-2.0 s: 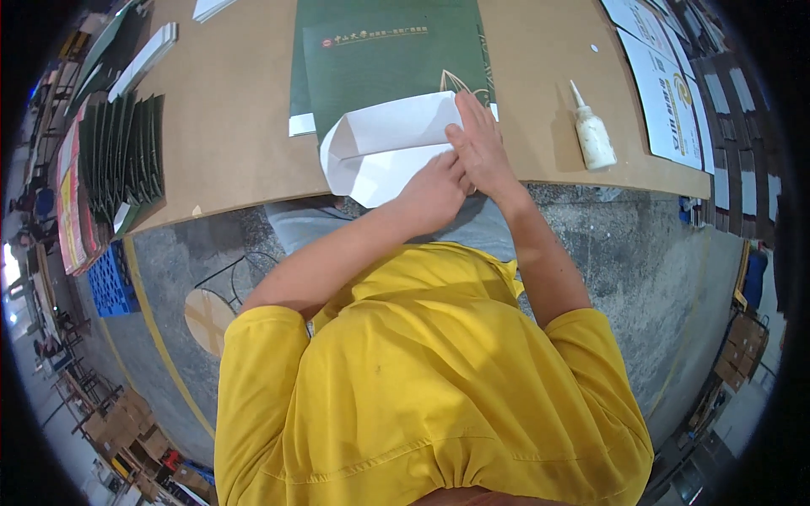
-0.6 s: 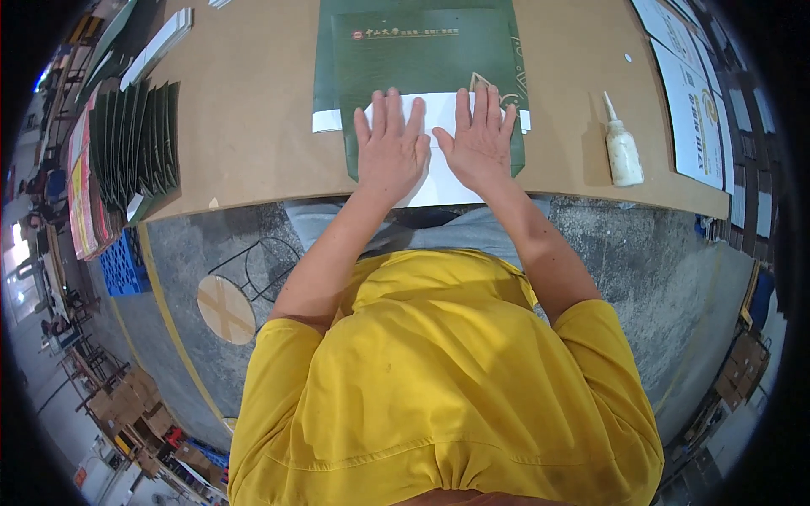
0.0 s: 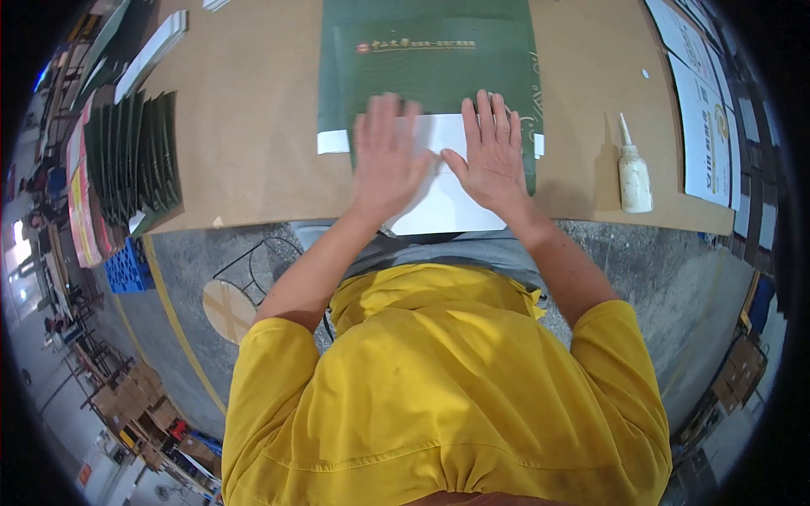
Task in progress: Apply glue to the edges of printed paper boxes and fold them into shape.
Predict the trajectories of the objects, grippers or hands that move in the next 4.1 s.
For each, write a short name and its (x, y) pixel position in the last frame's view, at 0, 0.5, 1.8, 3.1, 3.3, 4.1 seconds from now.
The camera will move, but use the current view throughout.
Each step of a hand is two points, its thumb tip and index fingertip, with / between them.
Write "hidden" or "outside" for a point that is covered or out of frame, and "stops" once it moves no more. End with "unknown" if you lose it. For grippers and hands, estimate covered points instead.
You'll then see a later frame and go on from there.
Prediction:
left hand: (428, 151)/(409, 105) (399, 150)/(377, 106) (361, 150)/(364, 142) (408, 204)/(410, 167) (392, 236)/(403, 188) (373, 202)/(380, 198)
right hand: (444, 154)/(462, 105) (476, 146)/(501, 97) (515, 155)/(515, 144) (468, 202)/(464, 166) (493, 231)/(487, 185) (514, 213)/(507, 200)

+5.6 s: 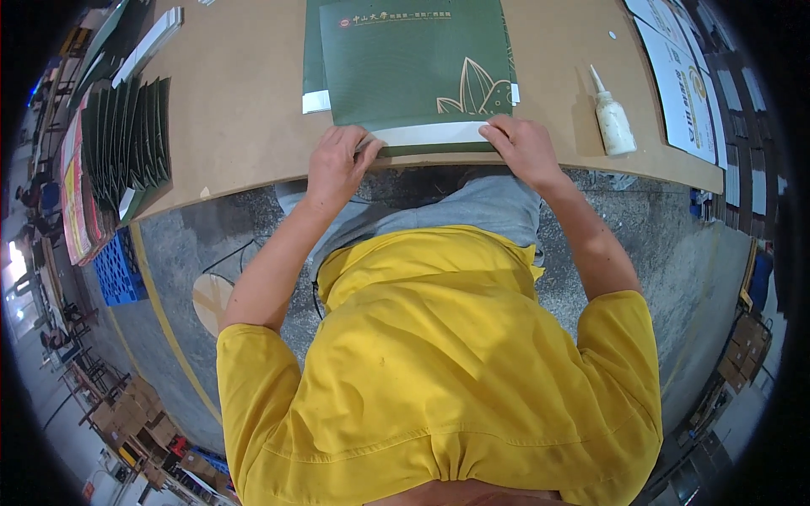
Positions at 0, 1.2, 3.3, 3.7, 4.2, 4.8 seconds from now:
green printed paper bag: (415, 76) (411, 73) hidden (419, 51) (425, 63) (424, 67)
white glue bottle: (613, 121) (613, 121) (395, 114) (399, 115) (556, 108) (555, 135)
left hand: (372, 148)/(365, 140) (379, 122)/(364, 81) unknown
right hand: (481, 131)/(485, 127) (439, 131)/(446, 77) (407, 129)/(394, 94) (409, 129)/(396, 96) (558, 120)/(594, 94) (546, 149)/(578, 124)

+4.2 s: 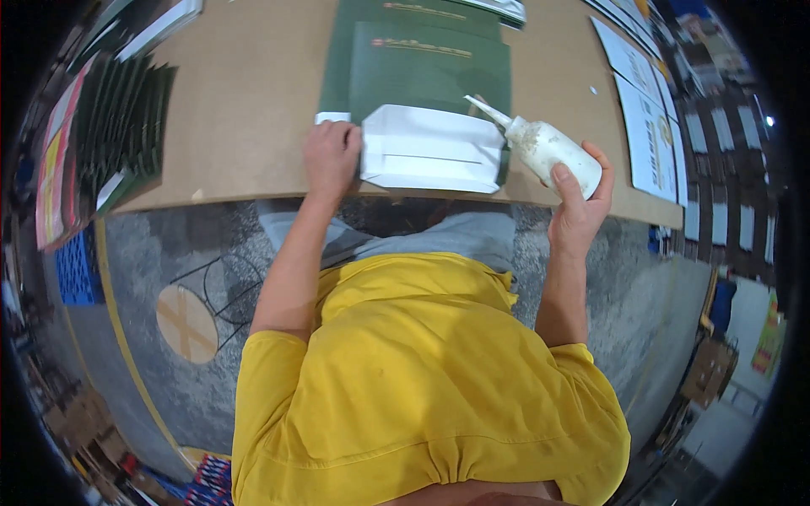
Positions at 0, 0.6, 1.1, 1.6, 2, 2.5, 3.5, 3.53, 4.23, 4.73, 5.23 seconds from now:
white glue bottle: (549, 154) (543, 177) (551, 180) (479, 178) (437, 166) (435, 169) (487, 193) (489, 193) (543, 209) (558, 202) (544, 210)
left hand: (357, 131)/(352, 132) (352, 129)/(346, 130) (351, 129)/(344, 130) (357, 169)/(355, 148) (358, 177)/(361, 157) (358, 176)/(360, 157) (353, 175)/(356, 156) (353, 175)/(356, 156) (346, 175)/(348, 155) stops
right hand: (550, 165)/(580, 144) (533, 189)/(563, 169) (544, 190)/(574, 171) (490, 187)/(507, 148) (439, 179)/(451, 139) (437, 180)/(444, 142) (486, 202)/(498, 167) (489, 202)/(501, 168) (540, 219)/(556, 190) (554, 210)/(576, 187) (543, 217)/(560, 191)

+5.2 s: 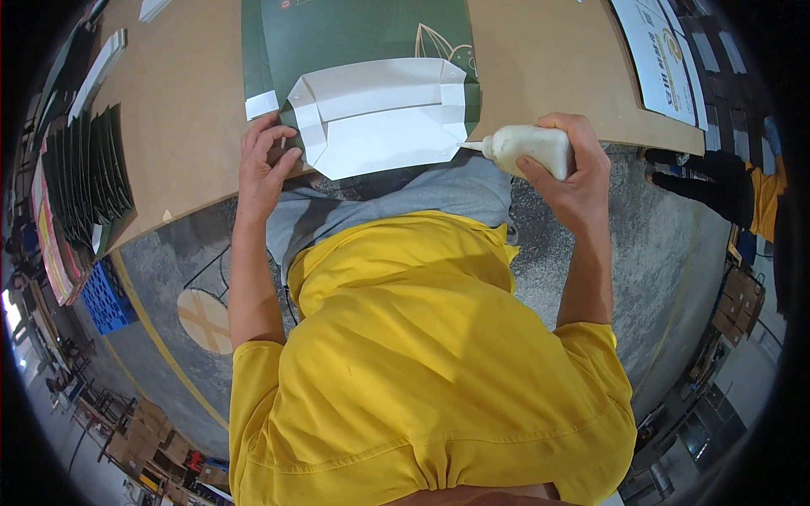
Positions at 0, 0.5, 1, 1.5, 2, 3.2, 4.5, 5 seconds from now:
green printed paper bag: (370, 63) (369, 64) (367, 57) (368, 57) (367, 56) (357, 49) (344, 40) (184, 93)
white glue bottle: (524, 149) (599, 120) (579, 67) (563, 76) (577, 77) stops
left hand: (296, 150)/(292, 132) (291, 149)/(288, 131) (282, 128)/(279, 99) (287, 128)/(284, 93) (287, 133)/(292, 107) (350, 128)/(312, 128) (340, 113)/(315, 105) (123, 165)/(115, 152)
right hand: (524, 159)/(541, 124) (627, 124)/(592, 97) (583, 83)/(574, 69) (554, 93)/(590, 81) (483, 110)/(461, 80) (427, 117)/(459, 91) (461, 83)/(484, 47) (262, 80)/(281, 35)

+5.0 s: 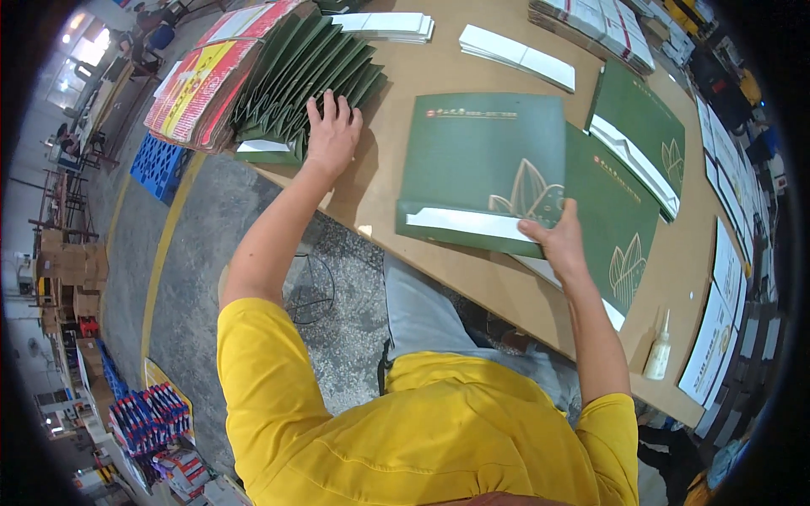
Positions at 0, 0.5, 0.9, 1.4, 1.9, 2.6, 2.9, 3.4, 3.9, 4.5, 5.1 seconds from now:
green printed paper bag: (483, 171) (362, 107) (364, 133) stops
green printed paper bag: (605, 221) (605, 221) (605, 221) (596, 236) (602, 284) (580, 291) (580, 285) (594, 292) (576, 285) (551, 262) (537, 265)
left hand: (347, 126)/(351, 107) (339, 132)/(343, 116) (492, 223)/(495, 211) (499, 214)/(498, 208) (493, 269)/(492, 257) (547, 187)/(534, 187) (536, 171)/(524, 169) (565, 162)/(561, 165) (536, 130)/(537, 145) (530, 189)/(514, 157) (514, 231)/(502, 192)
right hand: (524, 222)/(553, 202) (322, 157)/(330, 165) (610, 275)/(620, 266) (598, 308)/(617, 295) (624, 327)/(639, 317) (628, 362)/(641, 352) (637, 355)/(650, 345) (641, 375)/(651, 360) (575, 364)/(593, 338) (562, 305)/(605, 262) (564, 229)/(604, 209)

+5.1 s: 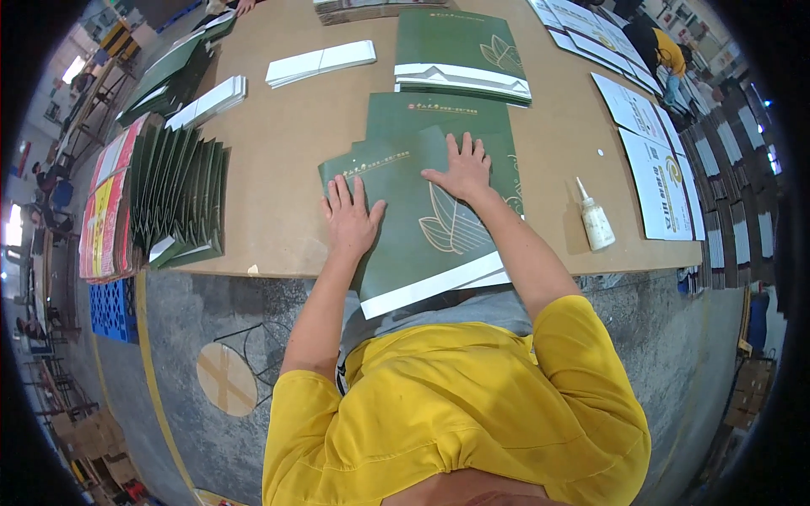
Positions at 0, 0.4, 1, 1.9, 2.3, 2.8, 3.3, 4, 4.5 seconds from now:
green printed paper bag: (415, 218) (410, 214) (431, 199) (437, 219) (434, 211) (430, 207) (430, 207) (433, 216) (429, 219)
left hand: (381, 203)/(353, 178) (359, 170)/(338, 150) (355, 147)/(351, 162) (402, 168)/(384, 143) (398, 168)/(379, 141) (379, 247)/(386, 224) (373, 252)/(379, 227) (406, 151)/(373, 132) (401, 166)/(372, 142)
right hand: (426, 173)/(455, 133) (431, 170)/(466, 140) (481, 133)/(492, 148) (480, 171)/(482, 162) (455, 213)/(480, 179) (457, 210)/(483, 177) (456, 211)/(479, 175) (456, 218)/(469, 183) (438, 149)/(470, 128)

